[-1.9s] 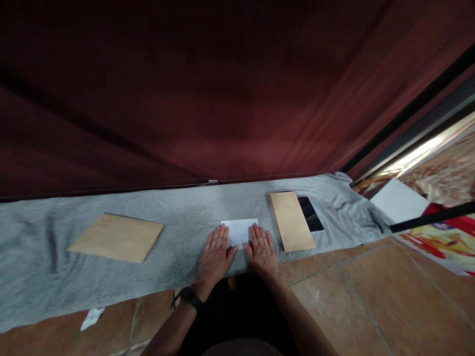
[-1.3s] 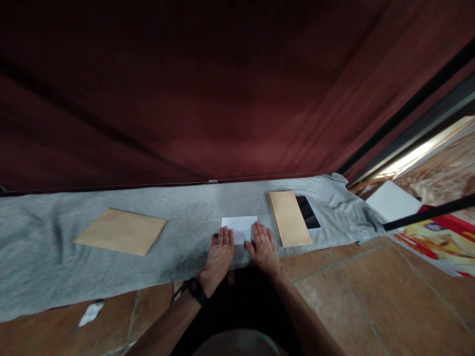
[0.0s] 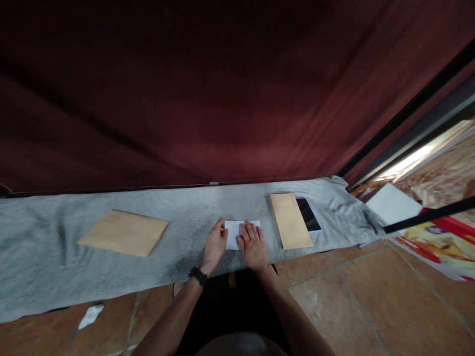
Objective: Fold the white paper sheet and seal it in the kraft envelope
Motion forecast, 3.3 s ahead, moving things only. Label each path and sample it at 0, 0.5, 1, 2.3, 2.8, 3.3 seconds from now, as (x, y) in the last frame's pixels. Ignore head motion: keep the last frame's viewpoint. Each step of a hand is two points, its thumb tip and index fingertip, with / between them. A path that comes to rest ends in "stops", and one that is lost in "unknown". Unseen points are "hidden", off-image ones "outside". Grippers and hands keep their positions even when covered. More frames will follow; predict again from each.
left hand: (226, 231)/(225, 220) (227, 243)/(223, 229) (241, 242)/(234, 225) (227, 247)/(234, 235) (227, 228)/(227, 229) (229, 233)/(227, 219)
right hand: (240, 239)/(241, 225) (243, 240)/(244, 225) (245, 241)/(245, 226) (250, 251)/(248, 236) (262, 228)/(262, 233) (254, 228)/(254, 217)

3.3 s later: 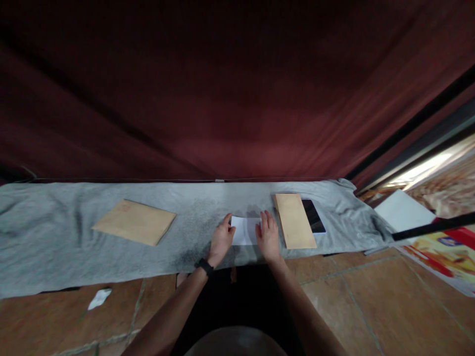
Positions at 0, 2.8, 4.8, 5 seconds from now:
folded white paper sheet: (246, 230) (258, 237) stops
kraft envelope: (136, 222) (194, 226) (220, 265) (224, 274)
left hand: (234, 228)/(232, 215) (205, 246)/(210, 213) (206, 269)/(225, 246) (212, 284)/(229, 255)
right hand: (258, 226)/(259, 215) (212, 217)/(215, 221) unknown

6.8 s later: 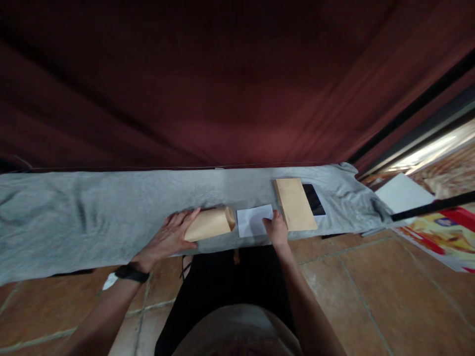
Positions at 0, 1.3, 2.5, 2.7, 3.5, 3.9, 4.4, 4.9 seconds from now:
folded white paper sheet: (255, 221) (255, 215) (253, 216) (252, 216) (252, 216) (250, 217) stops
kraft envelope: (199, 224) (204, 216) stops
left hand: (194, 242)/(199, 210) (201, 234)/(207, 202) (202, 233)/(212, 202) (201, 234)/(212, 203) (219, 236)/(221, 204) (239, 234)/(238, 207) (237, 227)/(232, 208) (213, 218)/(203, 203)

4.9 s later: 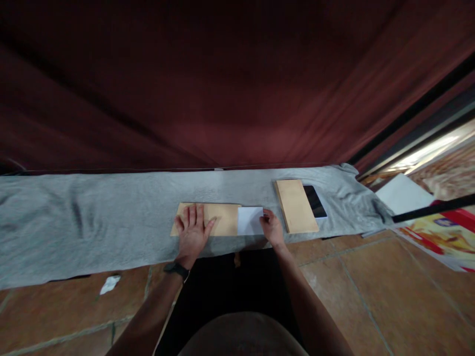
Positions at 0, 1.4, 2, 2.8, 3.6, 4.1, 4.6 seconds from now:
kraft envelope: (206, 220) (215, 222) (215, 221) (216, 221) (216, 219) (216, 215) (218, 212)
left hand: (212, 222)/(203, 206) (194, 221)/(185, 210) (194, 223)/(187, 211) (194, 224)/(189, 211) (192, 213)/(188, 206) (168, 217)/(185, 207) (209, 214)/(220, 208)
right hand: (263, 219)/(262, 211) (250, 223)/(246, 223) (249, 224)/(247, 221) (248, 226)/(243, 225) (245, 229)/(243, 235) stops

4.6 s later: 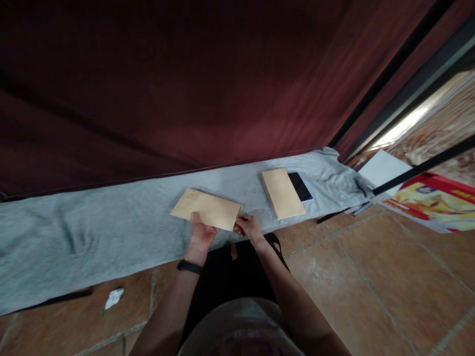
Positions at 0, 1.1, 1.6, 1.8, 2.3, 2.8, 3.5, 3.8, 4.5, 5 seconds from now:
kraft envelope: (207, 209) (208, 209) (208, 210) (209, 208) (224, 200) stops
left hand: (198, 212)/(208, 205) (215, 215)/(215, 211) (218, 215)/(216, 210) (218, 217)/(217, 210) (224, 207)/(221, 200) (223, 228)/(222, 215) (214, 228)/(224, 219) (213, 229)/(226, 220) (226, 227)/(228, 219) (221, 226)/(225, 215)
right hand: (235, 220)/(235, 225) (233, 222)/(233, 227) (230, 222)/(232, 228) (230, 222)/(232, 229) (243, 212)/(245, 206) (240, 221)/(237, 210) (240, 221)/(235, 216) (242, 223)/(234, 217) (238, 220)/(236, 217) (225, 240)/(222, 226)

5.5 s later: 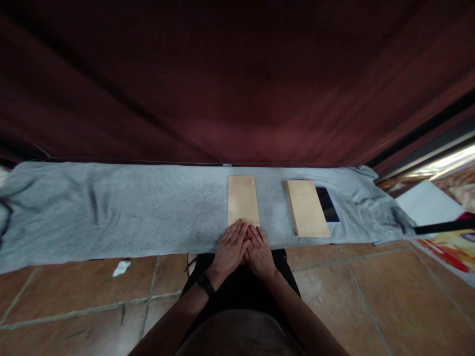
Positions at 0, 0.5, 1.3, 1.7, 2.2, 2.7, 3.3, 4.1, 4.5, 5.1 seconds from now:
left hand: (248, 242)/(249, 225) (246, 245)/(244, 227) (252, 198)/(257, 188) (253, 221)/(260, 209) (253, 245)/(254, 223) (244, 244)/(251, 224) (252, 216)/(257, 203) (253, 217)/(259, 205) (253, 238)/(255, 219) (247, 251)/(252, 227)
right hand: (244, 247)/(240, 231) (256, 242)/(252, 227) (256, 241)/(252, 227) (256, 242)/(252, 227) (256, 242)/(253, 228) (243, 242)/(243, 223) (249, 245)/(247, 228) (251, 242)/(246, 228) (251, 243)/(246, 229) (246, 225)/(241, 213)

